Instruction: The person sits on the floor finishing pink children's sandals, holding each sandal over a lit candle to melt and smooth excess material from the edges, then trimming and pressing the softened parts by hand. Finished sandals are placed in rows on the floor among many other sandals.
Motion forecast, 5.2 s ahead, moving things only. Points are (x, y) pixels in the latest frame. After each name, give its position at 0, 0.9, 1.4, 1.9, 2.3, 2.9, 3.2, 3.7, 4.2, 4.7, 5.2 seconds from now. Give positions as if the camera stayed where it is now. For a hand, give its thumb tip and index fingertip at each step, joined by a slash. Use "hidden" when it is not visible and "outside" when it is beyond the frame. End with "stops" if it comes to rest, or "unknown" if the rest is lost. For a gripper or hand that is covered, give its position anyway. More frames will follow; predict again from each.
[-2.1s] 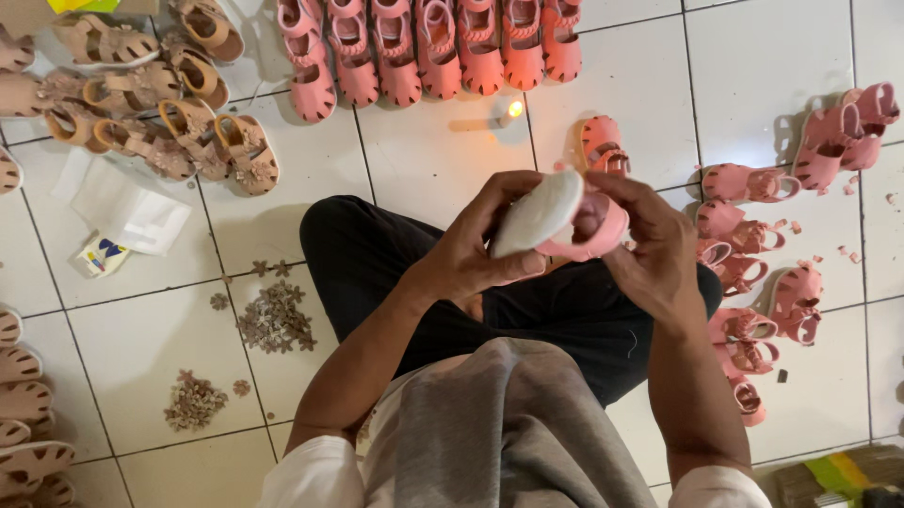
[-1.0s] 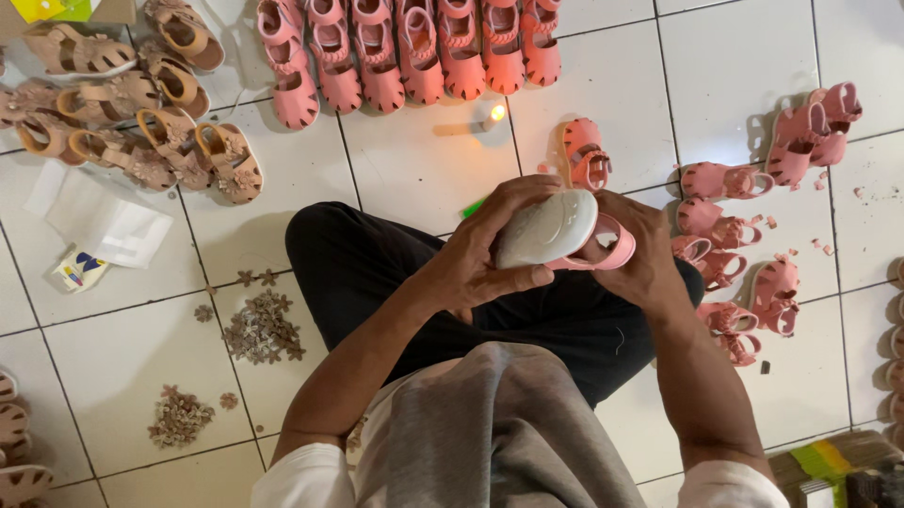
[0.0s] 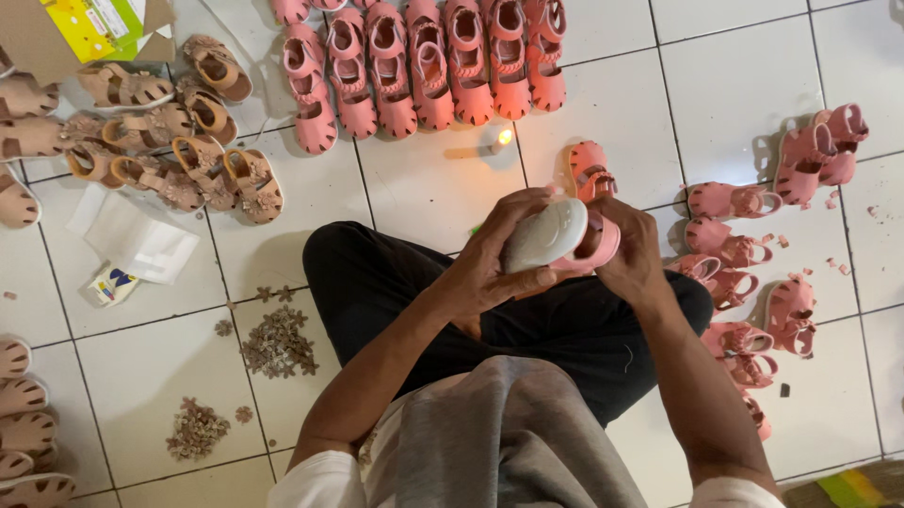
pink sandal with white sole: (561, 238) (434, 200) (420, 184) stops
pink sandal with white sole: (590, 172) (590, 172) (589, 187) (552, 229) (562, 279) (602, 304) (594, 288) (584, 241) (590, 143) (535, 79) (523, 84)
left hand: (548, 271)/(546, 199) (420, 169)/(450, 177) (463, 194)/(444, 160) (556, 264)/(546, 219) (523, 260)/(534, 209) (547, 296)/(563, 245) (548, 311)/(563, 252) (544, 264)/(549, 245) (491, 178)/(494, 164) (475, 124)/(478, 103) (473, 136)/(476, 118)
right hand: (570, 229)/(576, 219) (592, 212)/(610, 198) (601, 212)/(605, 199) (595, 232)/(599, 202) (569, 271)/(560, 238) (637, 250)/(568, 270) (633, 261)/(578, 264) (612, 259)/(577, 243) (605, 174)/(609, 150) (548, 101)/(567, 79) (536, 112)/(557, 87)

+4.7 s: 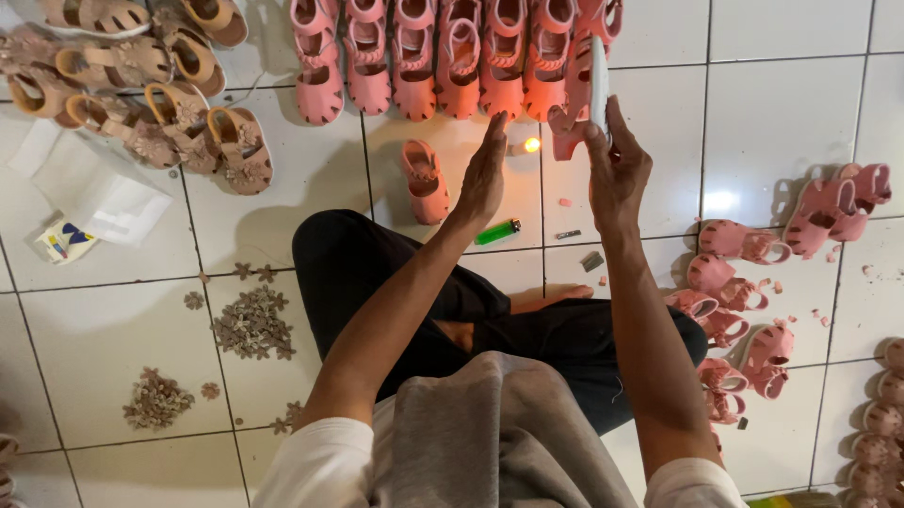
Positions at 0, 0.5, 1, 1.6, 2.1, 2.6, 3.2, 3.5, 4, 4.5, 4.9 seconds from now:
pink sandal with white sole: (582, 102) (569, 104) (571, 105) (564, 121) (577, 244) (564, 149) (555, 139) (547, 140) (541, 219) (563, 251) (561, 251)
left hand: (502, 132)/(507, 103) (498, 144)/(502, 118) (498, 140)/(500, 113) (480, 137)/(486, 111) (530, 222)/(544, 230) (504, 225)/(532, 246) (505, 223)/(534, 247) (500, 223)/(528, 243) (505, 233)/(531, 200) (540, 272)/(534, 200) (552, 269)/(554, 201)
right hand: (589, 124)/(612, 100) (573, 133)/(599, 106) (572, 134)/(599, 109) (566, 145)/(592, 122) (624, 260)/(586, 236) (601, 152)/(576, 153) (586, 139)/(574, 128) (573, 143)/(571, 128) (576, 232)/(567, 227) (586, 257)/(590, 248) (593, 248)/(586, 250)

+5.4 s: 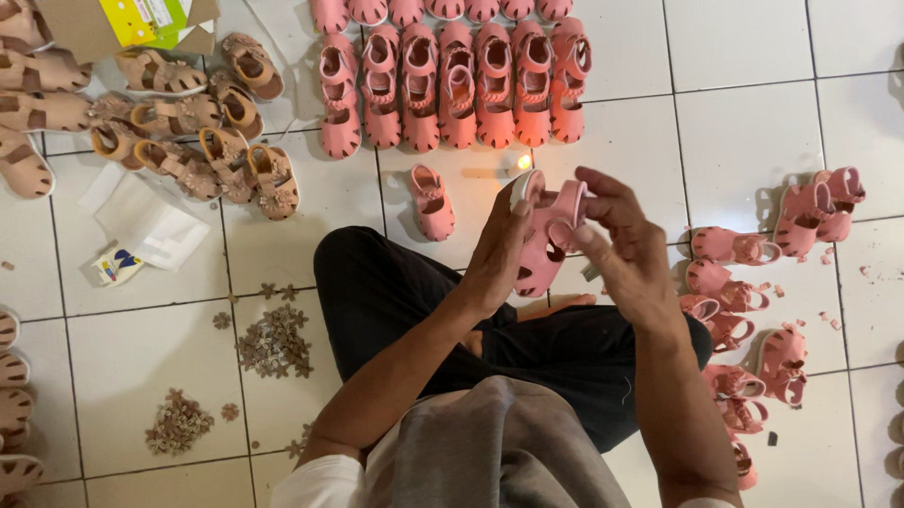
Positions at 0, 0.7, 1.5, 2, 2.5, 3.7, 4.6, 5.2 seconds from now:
pink sandal with white sole: (432, 203) (432, 203) (432, 203) (432, 203) (432, 203) (433, 187) (458, 190) (480, 218)
pink sandal with white sole: (545, 231) (558, 225) (522, 308) (531, 331) (540, 295) (582, 245) (536, 279) (518, 279)
left hand: (522, 204)/(540, 180) (548, 215)/(546, 179) (511, 207)/(590, 286) (538, 239)/(581, 329) (528, 239)/(571, 267) (444, 221)/(426, 180) (387, 156)/(455, 148) (429, 198)/(492, 182)
right hand: (576, 230)/(566, 214) (559, 230)/(570, 187) (577, 279)/(568, 232) (568, 330)/(546, 278) (588, 266)/(590, 223) (589, 262)/(566, 255) (528, 317)/(556, 267) (517, 313)/(537, 263)

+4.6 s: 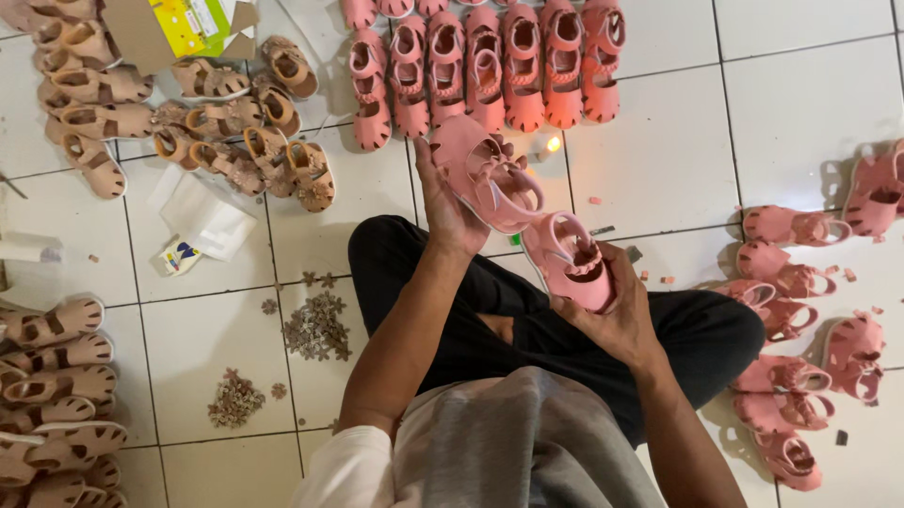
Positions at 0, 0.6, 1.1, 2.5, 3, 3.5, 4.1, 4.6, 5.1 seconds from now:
pink sandal with white sole: (483, 172) (510, 200) (531, 172) outside outside outside outside hidden hidden
pink sandal with white sole: (568, 262) (548, 263) (542, 253) outside outside outside outside outside hidden
pink sandal with white sole: (794, 227) (794, 227) (794, 227) (794, 227) (794, 227) (794, 227) (744, 198) (521, 249) (524, 234)
pink sandal with white sole: (784, 271) (784, 271) (784, 271) (784, 271) (784, 271) (784, 271) (758, 235) (600, 236) (643, 198)
left hand: (411, 141)/(478, 130) (454, 182)/(518, 163) (497, 155)/(515, 152) (479, 215)/(479, 159) (479, 230)/(474, 160) (477, 231)/(465, 192) (496, 250)/(487, 242) (518, 194)/(551, 219) (493, 180)/(535, 192)
right hand: (557, 300)/(586, 248) (546, 295)/(567, 244) (546, 251)/(574, 190) outside (800, 256)/(810, 248) (786, 269)/(837, 252) (775, 221)/(781, 203) (617, 230)/(621, 197) (574, 250)/(572, 227)

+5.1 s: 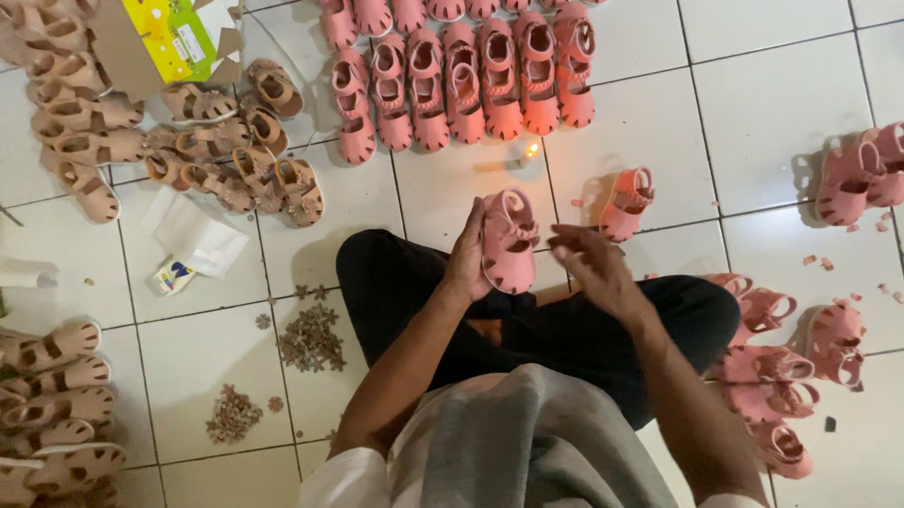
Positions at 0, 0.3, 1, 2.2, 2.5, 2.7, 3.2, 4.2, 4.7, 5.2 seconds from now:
pink sandal with white sole: (510, 241) (526, 238) (597, 217) (575, 122) (567, 120) (567, 131) (586, 204) (570, 141) (562, 167) (532, 229)
left hand: (476, 191)/(517, 201) (485, 205)/(500, 208) (555, 248)/(558, 225) (495, 152)/(503, 136) (494, 154)/(501, 138) (498, 151)/(505, 136) (555, 207)/(578, 212) (542, 224)/(548, 236) (512, 195)/(529, 190) (520, 218)/(541, 204)
right hand: (559, 254)/(557, 232) (534, 284)/(543, 241) (589, 244)/(598, 215) (569, 134)/(591, 110) (560, 133)/(584, 109) (568, 142)/(582, 121) (617, 216)/(597, 201) (599, 130)/(583, 131) (589, 159)/(562, 161) (544, 220)/(550, 215)

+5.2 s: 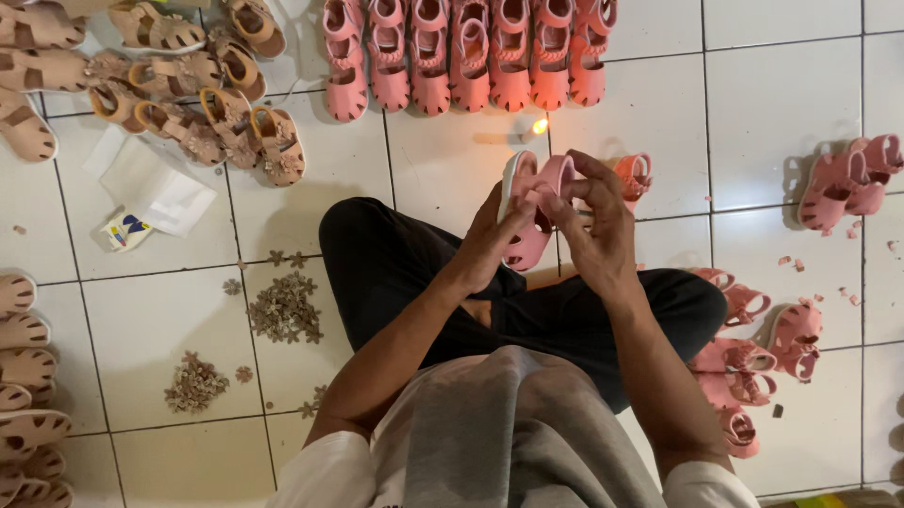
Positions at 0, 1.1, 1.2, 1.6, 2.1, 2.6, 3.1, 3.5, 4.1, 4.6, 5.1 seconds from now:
pink sandal with white sole: (535, 209) (536, 295) (536, 298) (528, 312) (544, 240) (552, 220) (554, 230) (512, 227) (451, 164) stops
pink sandal with white sole: (630, 183) (630, 183) (630, 183) (630, 183) (630, 183) (630, 183) (630, 183) (630, 183) (626, 191) (565, 204) (579, 239)
left hand: (532, 198)/(551, 184) (512, 200)/(593, 271) (517, 207)/(584, 286) (527, 220)/(581, 311) (509, 191)/(547, 202) (543, 248)/(526, 180) (548, 252)/(528, 189) (514, 221)/(513, 194) (448, 163)/(420, 137) (548, 200)/(547, 192) (546, 205)/(560, 228)
right hand: (556, 202)/(560, 197) (558, 288)/(547, 242) (564, 295)/(548, 247) (575, 284)/(559, 253) (644, 190)/(645, 170) (562, 224)/(553, 228) (562, 231)/(554, 231) (560, 228)/(558, 221) (599, 207)/(629, 178) (559, 258)/(584, 217) (615, 240)/(580, 231)

